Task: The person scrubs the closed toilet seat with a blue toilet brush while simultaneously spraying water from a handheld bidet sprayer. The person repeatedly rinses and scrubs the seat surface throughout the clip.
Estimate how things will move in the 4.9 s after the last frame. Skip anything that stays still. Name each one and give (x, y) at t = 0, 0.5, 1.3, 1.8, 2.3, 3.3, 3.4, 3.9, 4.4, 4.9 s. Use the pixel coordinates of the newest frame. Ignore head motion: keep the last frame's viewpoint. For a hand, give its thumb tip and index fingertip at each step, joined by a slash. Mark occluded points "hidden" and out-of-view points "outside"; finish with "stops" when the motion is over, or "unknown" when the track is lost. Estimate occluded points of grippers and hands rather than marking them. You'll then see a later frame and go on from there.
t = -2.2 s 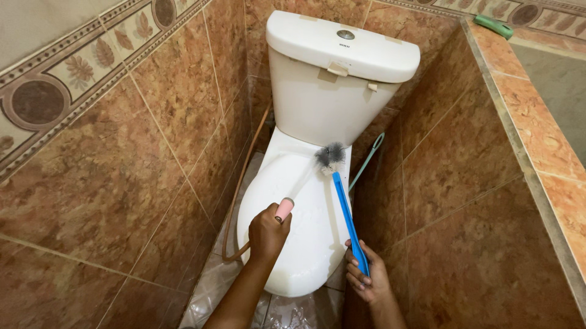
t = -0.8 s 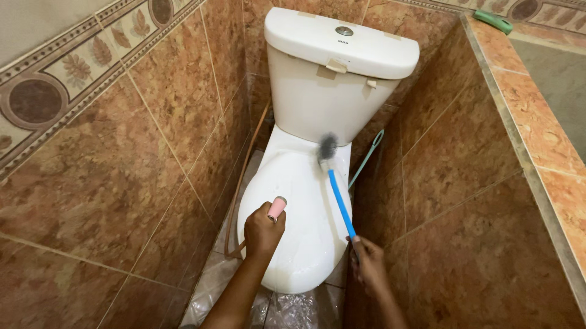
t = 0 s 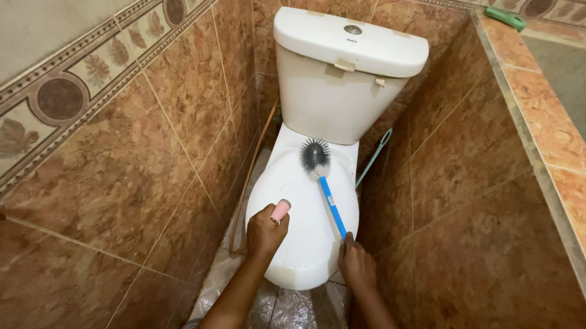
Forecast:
blue-handled toilet brush: (330, 199) (331, 214) (340, 205) (334, 202) (333, 199) (318, 191) (317, 194) (313, 189) (305, 188) (315, 183)
pink bidet sprayer with hose: (279, 212) (274, 221) (298, 226) (297, 225) (290, 222) (292, 213) (292, 213) (287, 211) (283, 212) (283, 213)
left hand: (285, 213)/(276, 220) (281, 222)/(272, 227) (299, 235)/(293, 232) (302, 235)/(294, 228) (295, 230)/(288, 222) (297, 220)/(289, 216) (296, 219)/(288, 215) (292, 216)/(284, 215) stops
right hand: (343, 242)/(350, 236) (343, 262)/(350, 254) (347, 246)/(353, 251) (340, 241)/(346, 244) (337, 239)/(343, 242) (327, 227)/(333, 232) (328, 232)/(334, 237) (325, 226)/(331, 228) (310, 226)/(315, 229) (329, 215)/(333, 215)

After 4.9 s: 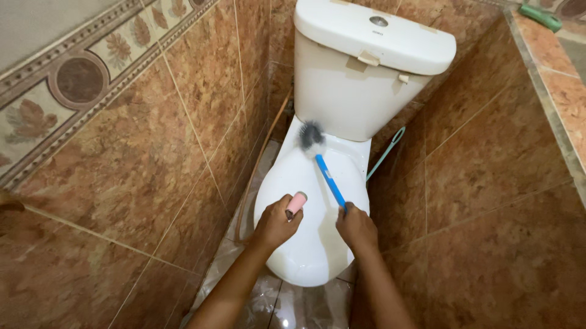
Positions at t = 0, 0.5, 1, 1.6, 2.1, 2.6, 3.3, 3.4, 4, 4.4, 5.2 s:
blue-handled toilet brush: (328, 175) (349, 181) (354, 189) (366, 190) (366, 208) (381, 212) (375, 200) (376, 199) (373, 208) (371, 199) (369, 203)
pink bidet sprayer with hose: (295, 205) (300, 204) (302, 207) (301, 207) (303, 207) (307, 209) (308, 210) (310, 209) stops
left hand: (301, 209)/(293, 207) (304, 211)/(296, 209) (307, 212)/(298, 211) (306, 212)/(297, 211) (308, 214)/(299, 213) (311, 215)/(303, 213) (313, 217)/(305, 216) stops
right hand: (341, 209)/(345, 209) (360, 214)/(363, 215) (367, 225)/(367, 226) (375, 219)/(370, 223) (375, 245)/(369, 249) (389, 241)/(379, 243) (381, 219)/(369, 219) (382, 217)/(370, 218) (378, 227)/(367, 228) (375, 217)/(365, 220) (373, 220)/(362, 224)

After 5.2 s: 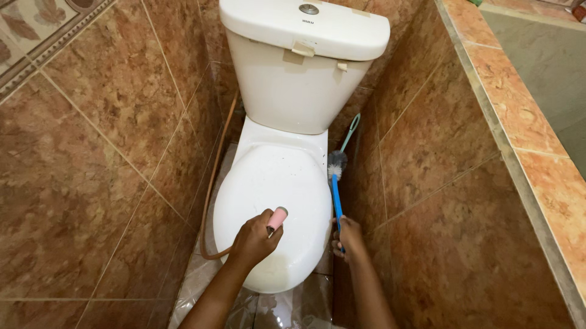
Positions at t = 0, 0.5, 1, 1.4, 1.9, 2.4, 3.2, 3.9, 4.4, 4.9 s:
blue-handled toilet brush: (337, 200) (348, 195) (337, 209) (335, 214) (353, 210) (364, 210) (346, 217) (325, 222) stops
pink bidet sprayer with hose: (276, 220) (269, 226) (233, 232) (219, 231) (271, 242) (283, 241) (283, 235) (269, 222) (276, 224) (285, 225)
left hand: (279, 227)/(272, 225) (272, 230)/(262, 230) (241, 236)/(230, 238) (227, 233)/(218, 235) (274, 242)/(265, 247) (283, 239)/(276, 249) (288, 237)/(277, 241) (273, 224)/(264, 230) (281, 227)/(271, 232) (289, 228)/(279, 233)
right hand: (343, 216)/(333, 222) (357, 233)/(345, 231) (349, 253)/(336, 252) (347, 260)/(334, 256) (362, 257)/(349, 253) (370, 259)/(358, 253) (359, 259)/(344, 258) (344, 266)/(326, 265) (344, 265)/(327, 264) (341, 263)/(322, 263)

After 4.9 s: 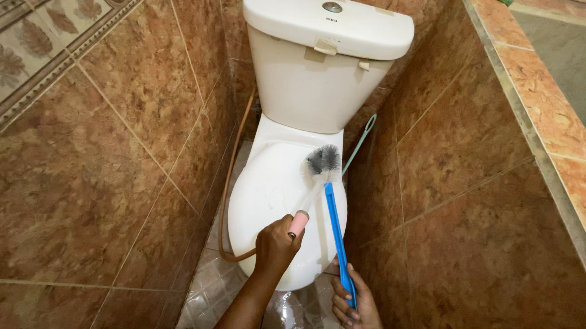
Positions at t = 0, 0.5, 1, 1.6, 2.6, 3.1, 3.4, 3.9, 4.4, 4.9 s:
blue-handled toilet brush: (336, 224) (336, 209) (337, 209) (325, 192) (287, 178) (302, 176) (323, 182) (348, 200) (312, 182) (284, 177)
pink bidet sprayer with hose: (297, 225) (280, 224) (270, 228) (268, 224) (260, 217) (262, 214) (266, 216) (273, 220) (272, 220) (264, 215)
left hand: (301, 228)/(291, 233) (287, 226)/(276, 233) (277, 230)/(267, 235) (273, 239)/(267, 228) (263, 228)/(258, 221) (266, 224)/(261, 218) (269, 226)/(263, 219) (276, 230)/(270, 223) (275, 229)/(268, 220) (268, 224)/(261, 216)
right hand: (352, 265)/(333, 264) (352, 258)/(346, 255) (347, 259)/(351, 251) (334, 244)/(342, 226) (306, 230)/(306, 202) (317, 221)/(321, 199) (334, 227)/(340, 208) (352, 242)/(356, 230) (319, 229)/(327, 210) (302, 230)/(303, 201)

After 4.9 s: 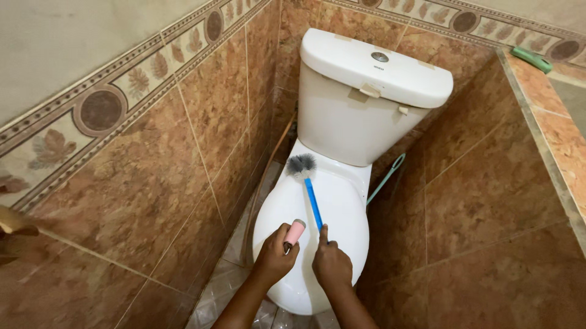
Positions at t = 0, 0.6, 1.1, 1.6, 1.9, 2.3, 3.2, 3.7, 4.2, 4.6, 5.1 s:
blue-handled toilet brush: (313, 200) (314, 202) (338, 203) (371, 228) (367, 224) (351, 212) (315, 203) (340, 205) (368, 230) (360, 217) (333, 207)
pink bidet sprayer with hose: (294, 233) (295, 233) (298, 235) (306, 237) (305, 239) (303, 239) (292, 233) (295, 234) (298, 236) stops
left hand: (296, 242)/(291, 234) (297, 242)/(291, 235) (300, 245)/(295, 236) (306, 248)/(301, 240) (306, 249)/(302, 240) (305, 249)/(300, 242) (295, 242)/(289, 235) (299, 243)/(293, 235) (300, 246)/(295, 238) stops
right hand: (324, 253)/(329, 226) (332, 255)/(333, 226) (349, 247)/(354, 231) (374, 275)/(377, 263) (368, 267)/(371, 254) (354, 259)/(362, 242) (329, 248)/(333, 227) (350, 251)/(356, 235) (368, 276)/(371, 264) (361, 259)/(368, 248) (333, 253)/(342, 237)

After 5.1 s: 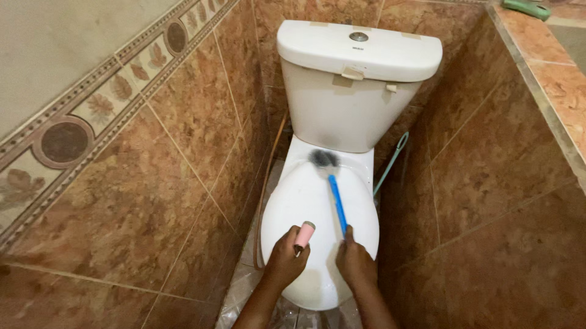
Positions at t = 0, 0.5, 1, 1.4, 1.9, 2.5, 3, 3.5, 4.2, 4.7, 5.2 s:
blue-handled toilet brush: (338, 197) (318, 196) (319, 193) (344, 193) (376, 209) (369, 201) (332, 195) (361, 198) (368, 204) (372, 207) (365, 204)
right hand: (344, 245)/(351, 227) (330, 243)/(336, 222) (334, 237)/(339, 217) (359, 236)/(363, 219) (388, 252)/(389, 240) (378, 244)/(381, 229) (336, 240)/(348, 223) (372, 240)/(379, 227) (372, 248)/(382, 235) (376, 248)/(384, 236) (370, 250)/(379, 236)

